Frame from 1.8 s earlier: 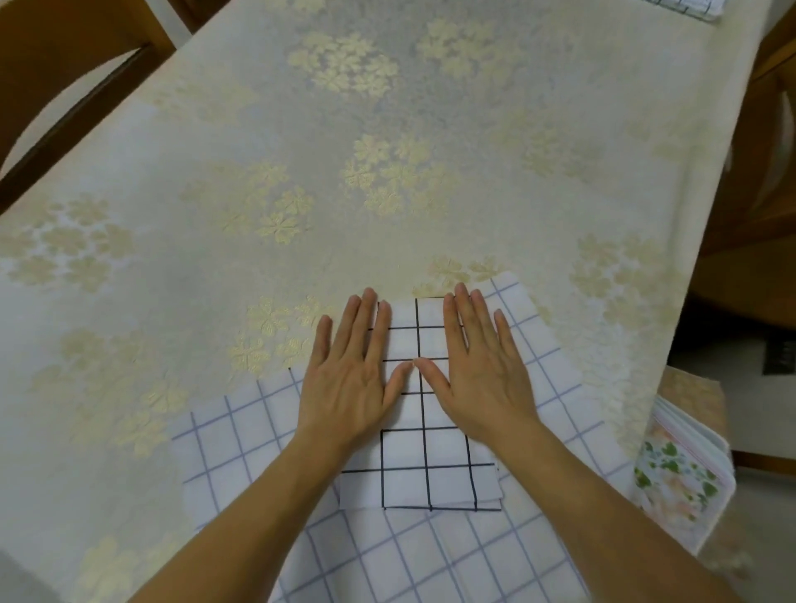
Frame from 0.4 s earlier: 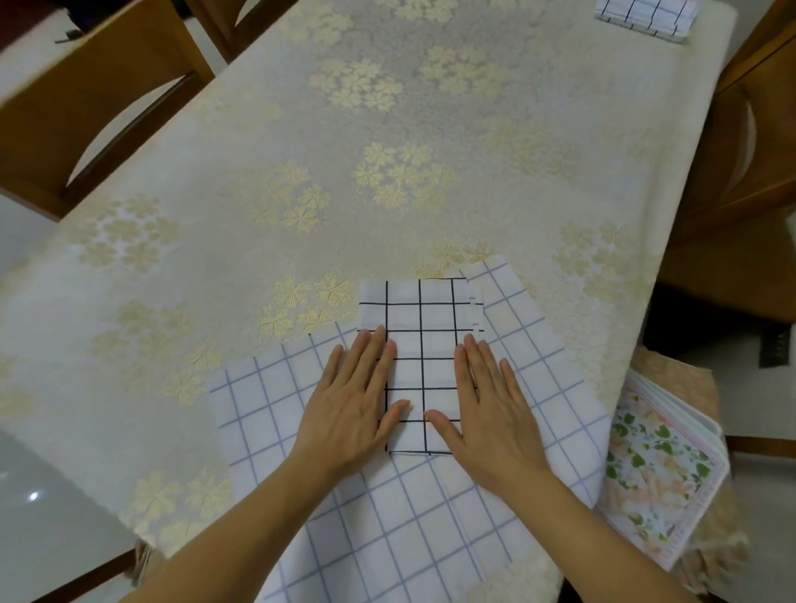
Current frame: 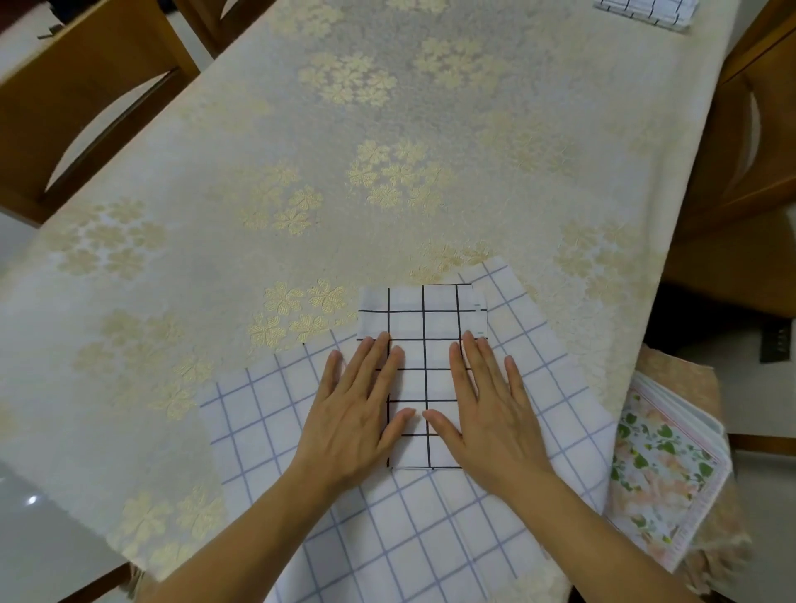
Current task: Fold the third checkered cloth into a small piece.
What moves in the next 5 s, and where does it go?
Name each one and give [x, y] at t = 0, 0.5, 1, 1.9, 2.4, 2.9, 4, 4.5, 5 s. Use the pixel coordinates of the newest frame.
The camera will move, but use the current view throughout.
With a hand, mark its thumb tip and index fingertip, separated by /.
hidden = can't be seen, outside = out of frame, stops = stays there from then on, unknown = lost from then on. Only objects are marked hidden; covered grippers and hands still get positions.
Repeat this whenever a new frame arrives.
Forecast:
white cloth with black checks: [422, 373] [422, 374] [429, 372] [420, 368] [419, 373] [428, 409] [430, 413] stops
left hand: [409, 404]/[393, 348] [365, 313]/[371, 286] [371, 305]/[376, 289] [370, 310]/[383, 287] [367, 327]/[379, 296] [384, 472]/[412, 424] [422, 420]/[407, 365] [420, 427]/[403, 367] [418, 429]/[396, 366]
right hand: [432, 406]/[461, 347] [444, 327]/[446, 284] [429, 320]/[429, 281] [401, 297]/[400, 292] [423, 299]/[404, 289] [472, 455]/[434, 414] [432, 423]/[452, 360] [436, 422]/[459, 357] [437, 423]/[463, 359]

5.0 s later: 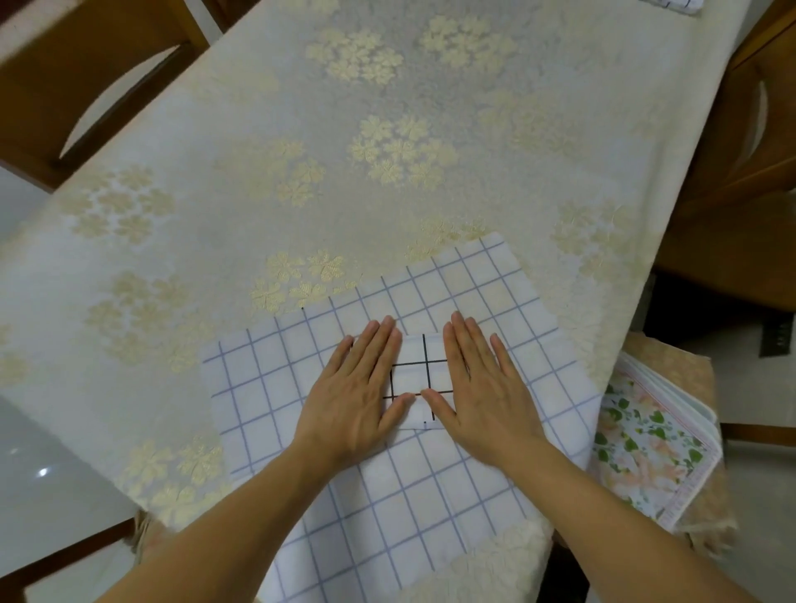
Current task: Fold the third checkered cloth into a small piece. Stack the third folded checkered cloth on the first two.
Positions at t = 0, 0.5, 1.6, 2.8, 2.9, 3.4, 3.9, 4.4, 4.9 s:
white cloth with black checks: [418, 380] [422, 380] [432, 389] outside outside outside outside hidden hidden
left hand: [409, 391]/[390, 332] [358, 367]/[347, 372] [362, 365]/[351, 397] outside outside outside unknown
right hand: [427, 387]/[455, 329] [488, 372]/[500, 383] [487, 369]/[491, 392] [529, 545]/outside [509, 585]/outside outside outside unknown

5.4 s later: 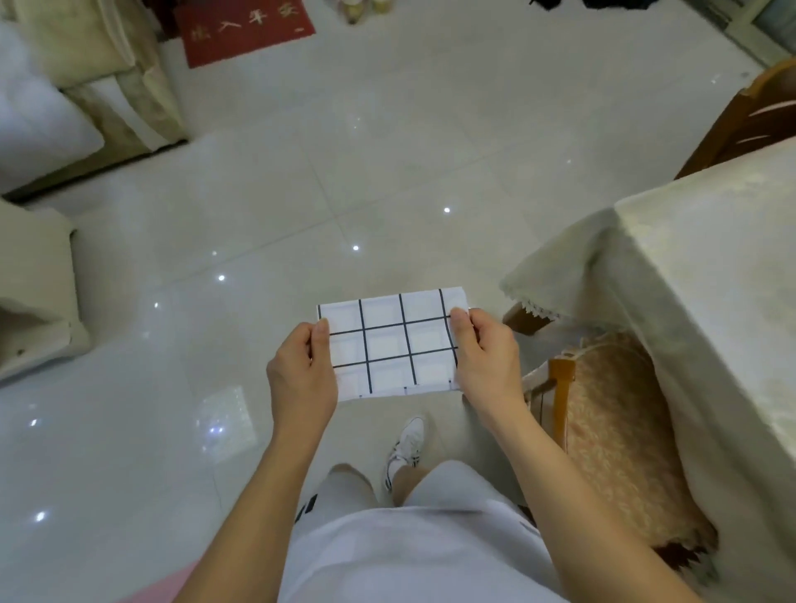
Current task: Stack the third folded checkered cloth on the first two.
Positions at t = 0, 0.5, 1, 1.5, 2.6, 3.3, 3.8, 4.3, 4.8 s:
white cloth with black checks: [393, 343] [495, 209] [517, 51] outside outside outside outside outside outside
left hand: [317, 323]/[321, 361] [445, 168]/[438, 194] [486, 18]/[470, 36] outside outside outside outside outside outside
right hand: [458, 312]/[459, 351] [557, 213]/[545, 250] [572, 61]/[556, 76] [658, 1]/[647, 10] outside outside outside outside outside

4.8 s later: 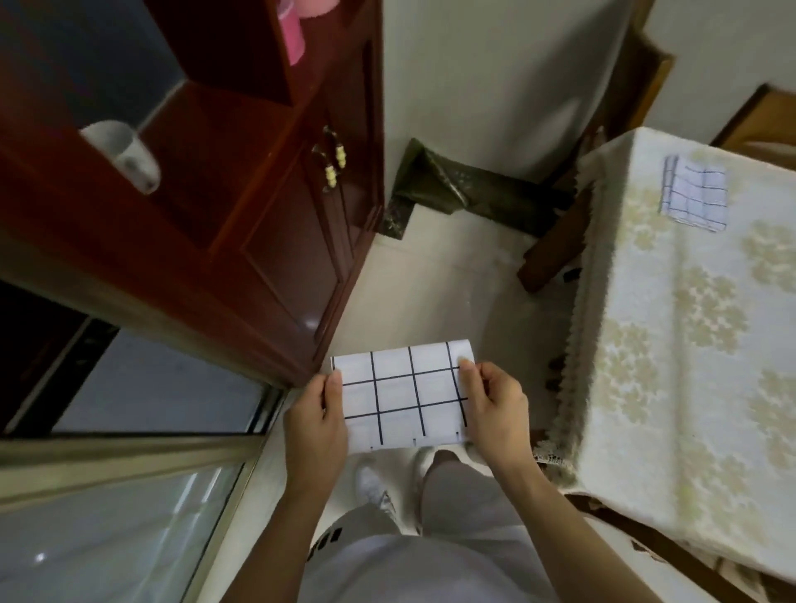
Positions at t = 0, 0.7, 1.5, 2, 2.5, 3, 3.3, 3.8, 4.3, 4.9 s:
white cloth with black checks: [403, 397] [510, 210] [682, 173] [714, 182] [706, 197] [697, 202] stops
left hand: [335, 376]/[345, 407] [474, 169]/[473, 188] [683, 118]/[676, 133] [734, 139]/[728, 139] [734, 157]/[730, 162] [723, 164]/[720, 164] [724, 165]/[721, 163] outside outside outside
right hand: [466, 362]/[483, 403] [574, 190]/[562, 221] [743, 187]/[723, 194] [756, 201]/[732, 201] [735, 214]/[717, 215] [725, 220]/[712, 224] [725, 220]/[714, 226] outside outside outside

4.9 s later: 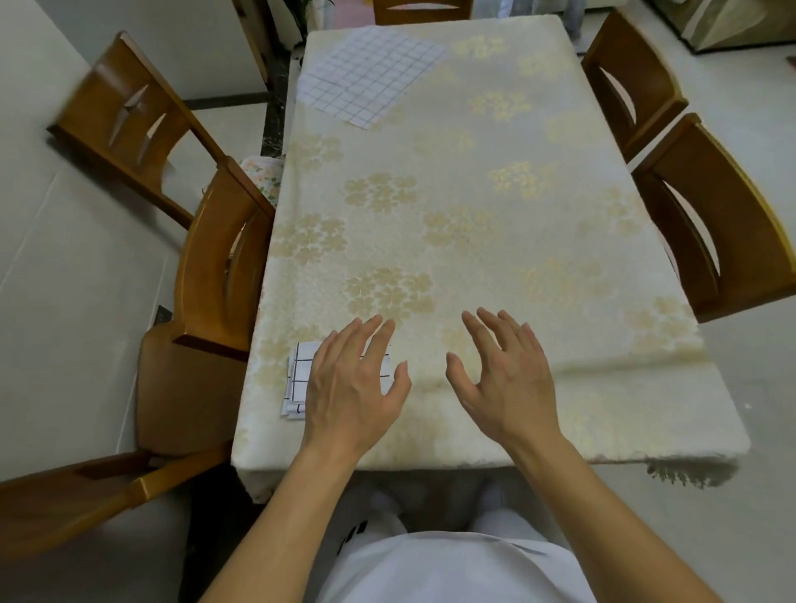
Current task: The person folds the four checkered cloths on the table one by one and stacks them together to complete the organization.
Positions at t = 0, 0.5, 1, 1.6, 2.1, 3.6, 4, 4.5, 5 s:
left hand: [402, 363]/[387, 327] [447, 387]/[443, 349] [652, 424]/[641, 381] outside outside outside [781, 15]/[760, 2] outside outside
right hand: [454, 355]/[472, 318] [513, 401]/[538, 370] [715, 465]/[740, 435] outside outside outside [795, 19]/[778, 8] outside outside

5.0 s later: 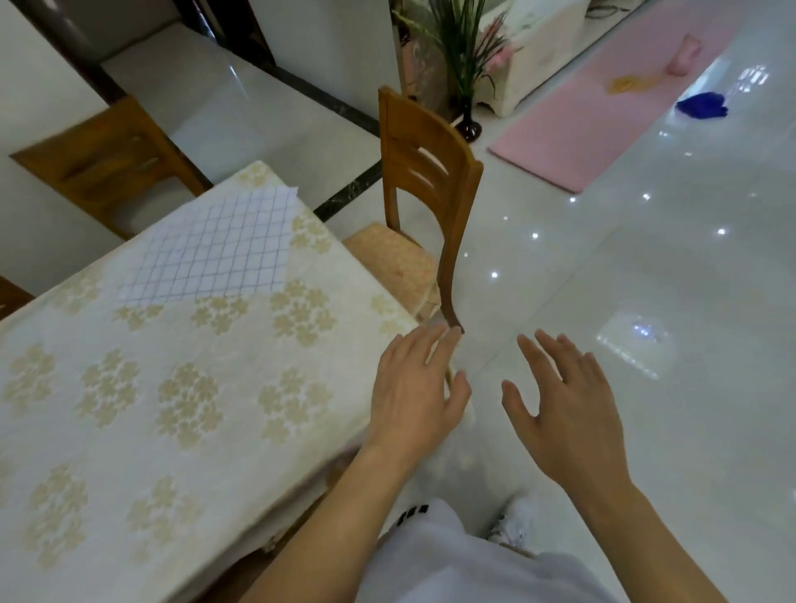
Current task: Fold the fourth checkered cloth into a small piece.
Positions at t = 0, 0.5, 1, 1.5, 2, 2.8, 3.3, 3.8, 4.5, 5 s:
left hand: [458, 372]/[449, 333] [512, 234]/[496, 217] [475, 110]/[458, 105] [460, 58]/[437, 46] [464, 9]/[442, 14] [333, 37]/[317, 47] [279, 69]/[265, 82] [236, 107]/[226, 124] [225, 161]/[220, 180] [229, 194]/[224, 216]
right hand: [509, 384]/[526, 345] [564, 239]/[566, 220] [521, 110]/[519, 99] [488, 58]/[481, 55] [478, 0]/[466, 4] [339, 25]/[327, 32] [280, 56]/[267, 65] [221, 90]/[208, 107] [197, 142]/[184, 161] [206, 188]/[198, 208]

